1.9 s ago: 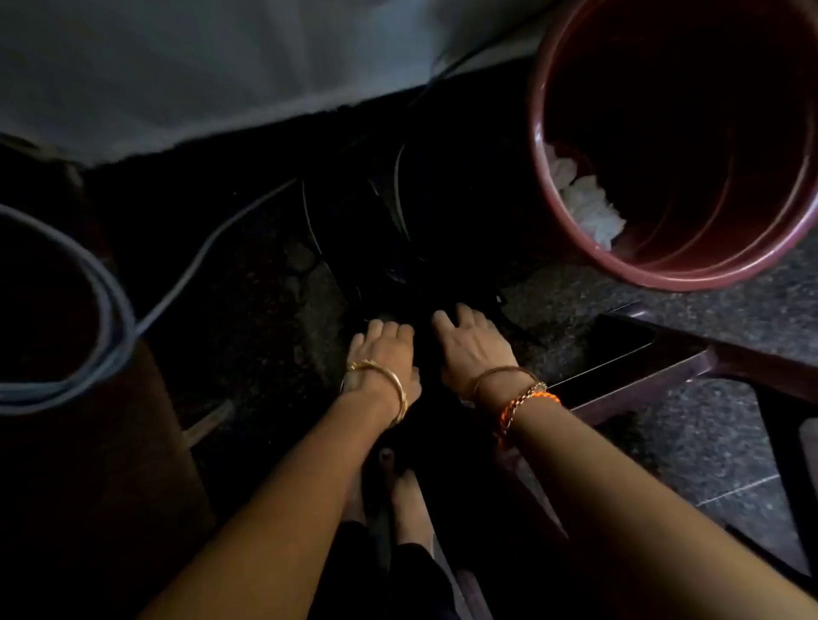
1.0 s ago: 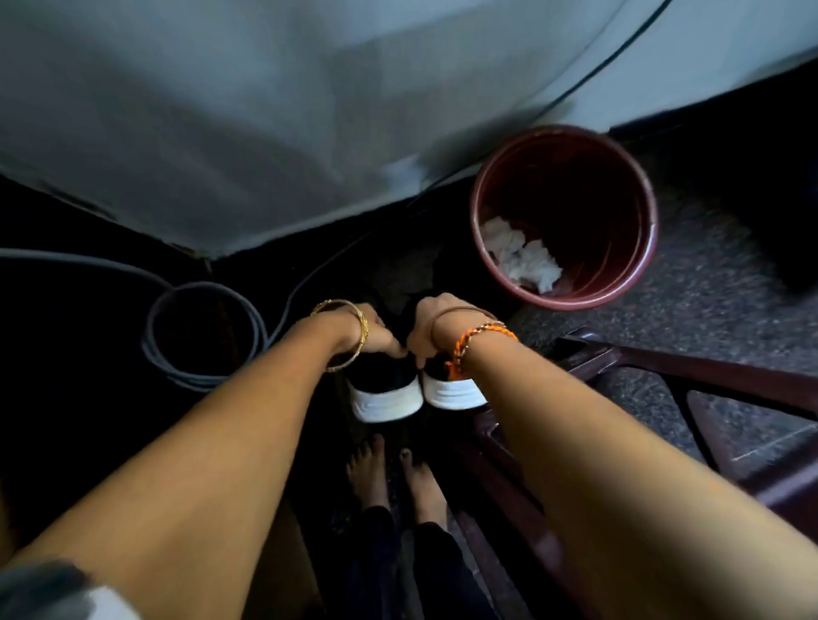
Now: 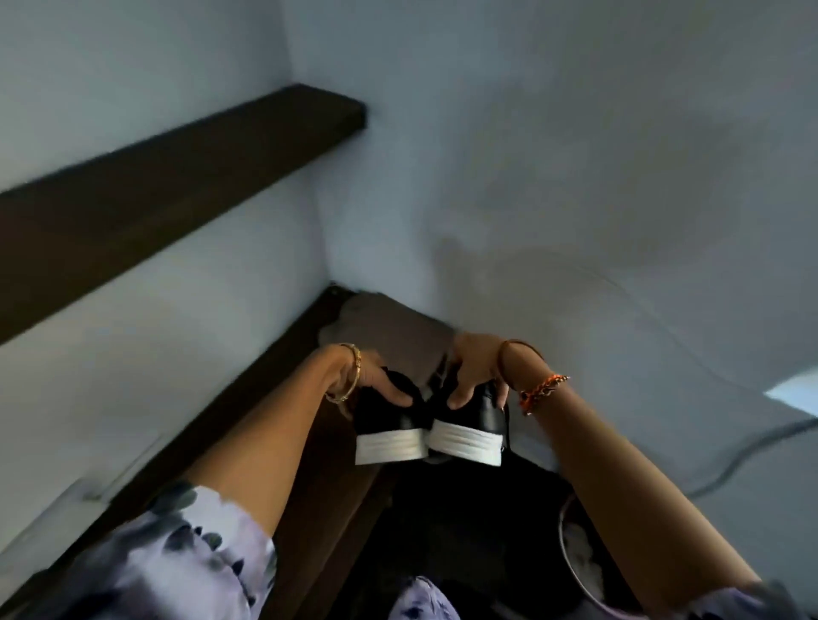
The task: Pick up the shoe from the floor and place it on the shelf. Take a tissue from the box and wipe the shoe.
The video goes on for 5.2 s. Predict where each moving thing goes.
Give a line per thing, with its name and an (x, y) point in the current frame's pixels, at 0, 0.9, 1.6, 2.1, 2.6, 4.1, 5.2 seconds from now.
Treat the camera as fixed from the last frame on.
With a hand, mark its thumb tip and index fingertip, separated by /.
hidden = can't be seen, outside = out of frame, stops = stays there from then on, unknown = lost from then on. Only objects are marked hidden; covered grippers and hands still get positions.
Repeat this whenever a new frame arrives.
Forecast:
black sneaker with white sole: (387, 415) (195, 579) stops
black sneaker with white sole: (468, 412) (253, 513) (256, 519) stops
left hand: (398, 406)/(384, 386) (249, 607)/(233, 592) outside outside outside outside outside
right hand: (443, 406)/(443, 377) (291, 556)/(248, 547) outside outside outside outside outside

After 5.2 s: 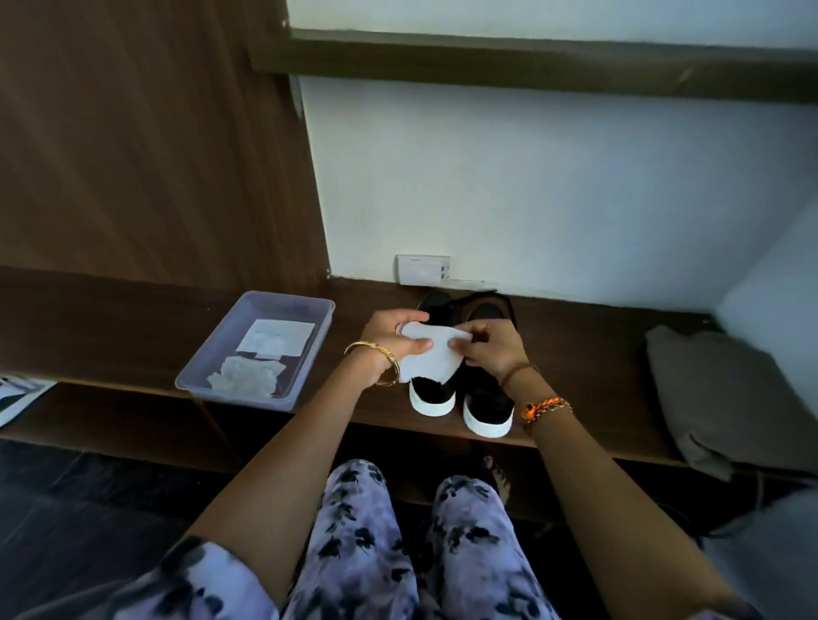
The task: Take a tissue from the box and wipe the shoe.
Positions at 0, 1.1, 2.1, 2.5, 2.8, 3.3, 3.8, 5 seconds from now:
black sneaker with white sole: (433, 381) (434, 343) (399, 353) (395, 347) (399, 340) (408, 345) (408, 359) (396, 368)
white tissue: (431, 352) (499, 356) (373, 363) (376, 346) (385, 335) (383, 349) (367, 370) (405, 328)
left hand: (427, 340)/(426, 322) (454, 371)/(445, 360) (363, 341)/(370, 362) (358, 351)/(372, 360) (364, 342)/(370, 350) (371, 341)/(380, 353) (363, 346)/(373, 365) (379, 345)/(375, 357)
right hand: (451, 340)/(450, 334) (507, 356)/(506, 351) (380, 362)/(371, 367) (382, 347)/(374, 345) (392, 334)/(386, 331) (389, 347)/(383, 349) (379, 353)/(368, 359) (418, 335)/(406, 333)

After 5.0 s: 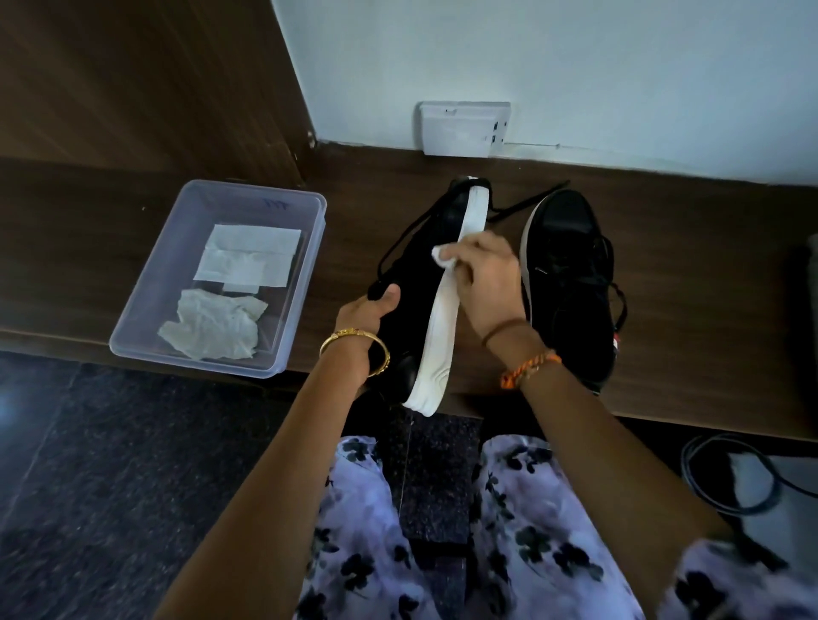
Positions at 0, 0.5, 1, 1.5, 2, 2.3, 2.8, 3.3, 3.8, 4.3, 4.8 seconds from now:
black sneaker with white sole: (424, 291) (434, 283) (434, 287) (444, 284) (417, 305) (425, 303) (424, 316) (428, 302) (435, 297) (434, 290) (414, 302)
white tissue: (444, 256) (440, 306) (402, 367) (420, 340) (436, 255) (455, 244) (427, 281) (457, 277) (489, 239) (505, 199) (482, 268)
left hand: (402, 288)/(396, 297) (404, 290)/(403, 303) (400, 294)/(396, 314) (406, 286)/(400, 300) (394, 293)/(393, 301) (404, 296)/(404, 301) (401, 291)/(398, 295) (417, 272)/(394, 283) (413, 271)/(387, 281) (414, 274)/(377, 280) (410, 313)/(394, 308)
right hand: (466, 269)/(444, 262) (454, 314)/(436, 315) (408, 372)/(394, 373) (433, 345)/(420, 345) (441, 276)/(424, 271) (466, 252)/(451, 253) (455, 284)/(435, 278) (475, 289)/(454, 282) (494, 261)/(477, 254) (519, 200)/(506, 200) (489, 277)/(478, 265)

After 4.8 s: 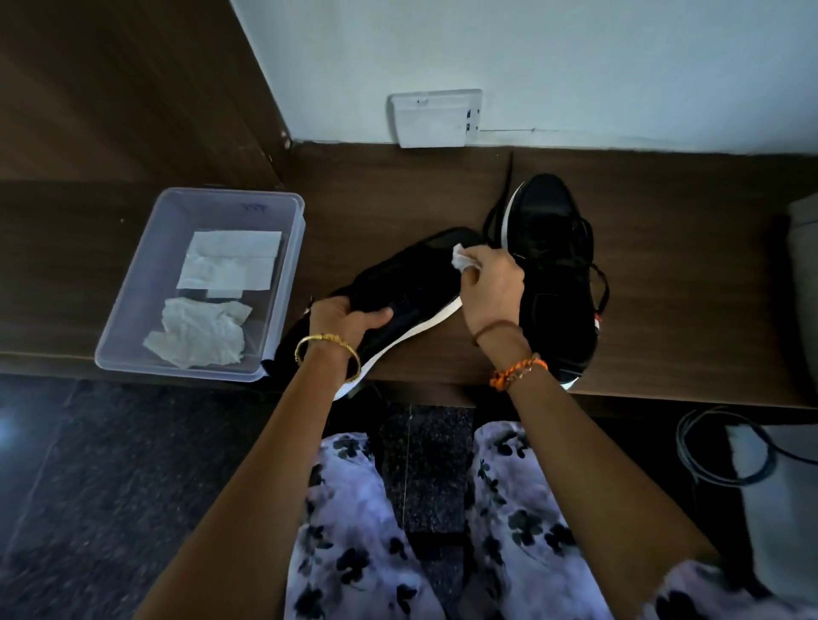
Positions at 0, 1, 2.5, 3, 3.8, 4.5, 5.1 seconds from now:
black sneaker with white sole: (396, 297) (393, 297) (389, 310) (385, 318) (391, 302) (393, 267) (400, 291)
white tissue: (463, 258) (435, 266) (390, 258) (347, 283) (449, 251) (412, 275) (455, 219)
left hand: (391, 309)/(377, 304) (378, 296)/(353, 319) (386, 303)/(374, 323) (385, 301)/(395, 312) (313, 277)/(348, 282) (350, 265)/(400, 269) (367, 291)/(400, 295)
right hand: (470, 267)/(459, 256) (454, 264)/(437, 263) (406, 255)/(391, 251) (375, 269)/(360, 271) (457, 270)/(437, 264) (419, 299)/(401, 288) (469, 236)/(455, 226)

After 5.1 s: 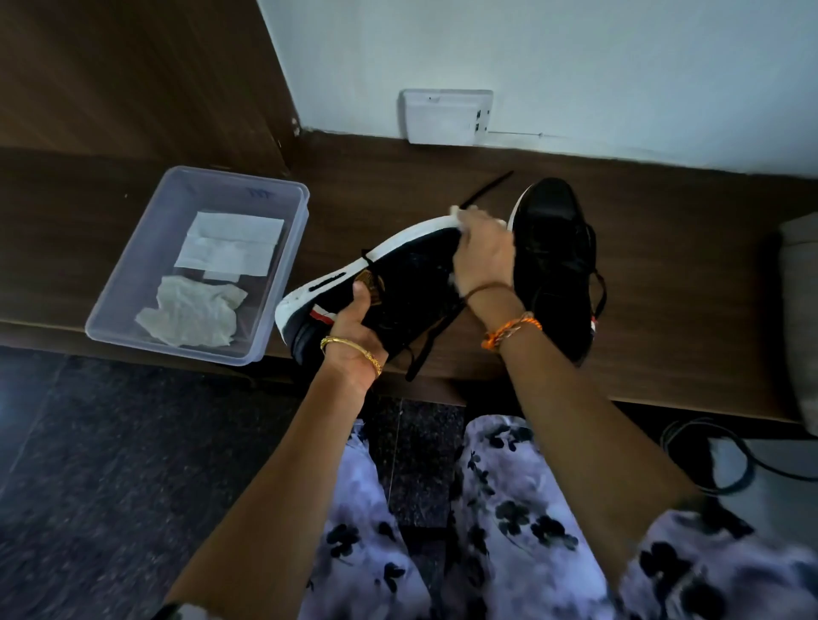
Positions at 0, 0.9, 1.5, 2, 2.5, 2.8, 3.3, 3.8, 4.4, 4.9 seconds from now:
white tissue: (458, 213) (378, 240) (383, 243) (408, 235) (463, 242) (447, 250) (425, 262) (431, 266) (455, 255) (417, 250)
left hand: (367, 279)/(398, 286) (355, 281)/(391, 283) (353, 281)/(386, 284) (404, 296)/(410, 297) (389, 282)/(413, 287) (378, 272)/(416, 285) (359, 265)/(399, 285) (363, 267)/(395, 285) (417, 309)/(377, 322) (379, 276)/(384, 308)
right hand: (470, 231)/(457, 221) (420, 242)/(392, 214) (422, 242)/(395, 212) (429, 242)/(403, 227) (476, 277)/(460, 242) (467, 257)/(452, 250) (448, 268)/(425, 264) (461, 279)/(439, 266) (471, 264)/(460, 248) (430, 257)/(420, 254)

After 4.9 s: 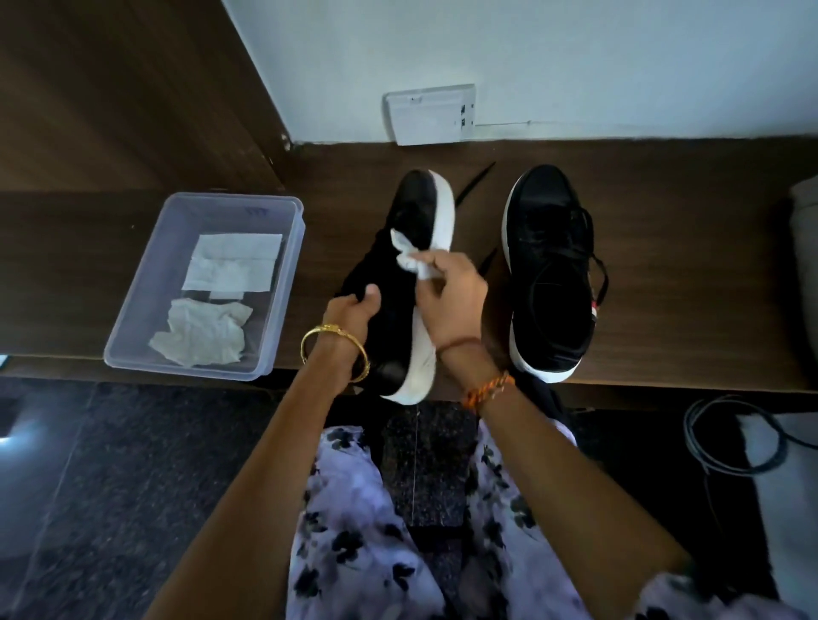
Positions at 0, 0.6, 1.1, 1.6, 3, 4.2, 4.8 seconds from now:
black sneaker with white sole: (399, 284) (392, 273) (397, 267) (400, 256) (454, 306) (438, 319) (431, 292)
white tissue: (410, 256) (402, 238) (410, 318) (396, 297) (510, 277) (414, 271) (440, 246)
left hand: (375, 285)/(383, 315) (375, 287)/(374, 304) (379, 285)/(375, 301) (385, 290)/(419, 302) (457, 255)/(449, 267) (400, 264)/(447, 275) (371, 238)/(395, 261)
right hand: (423, 261)/(414, 259) (419, 239)/(404, 240) (423, 323)/(414, 331) (405, 291)/(398, 297) (524, 284)/(501, 257) (435, 307)/(401, 275) (498, 283)/(455, 247)

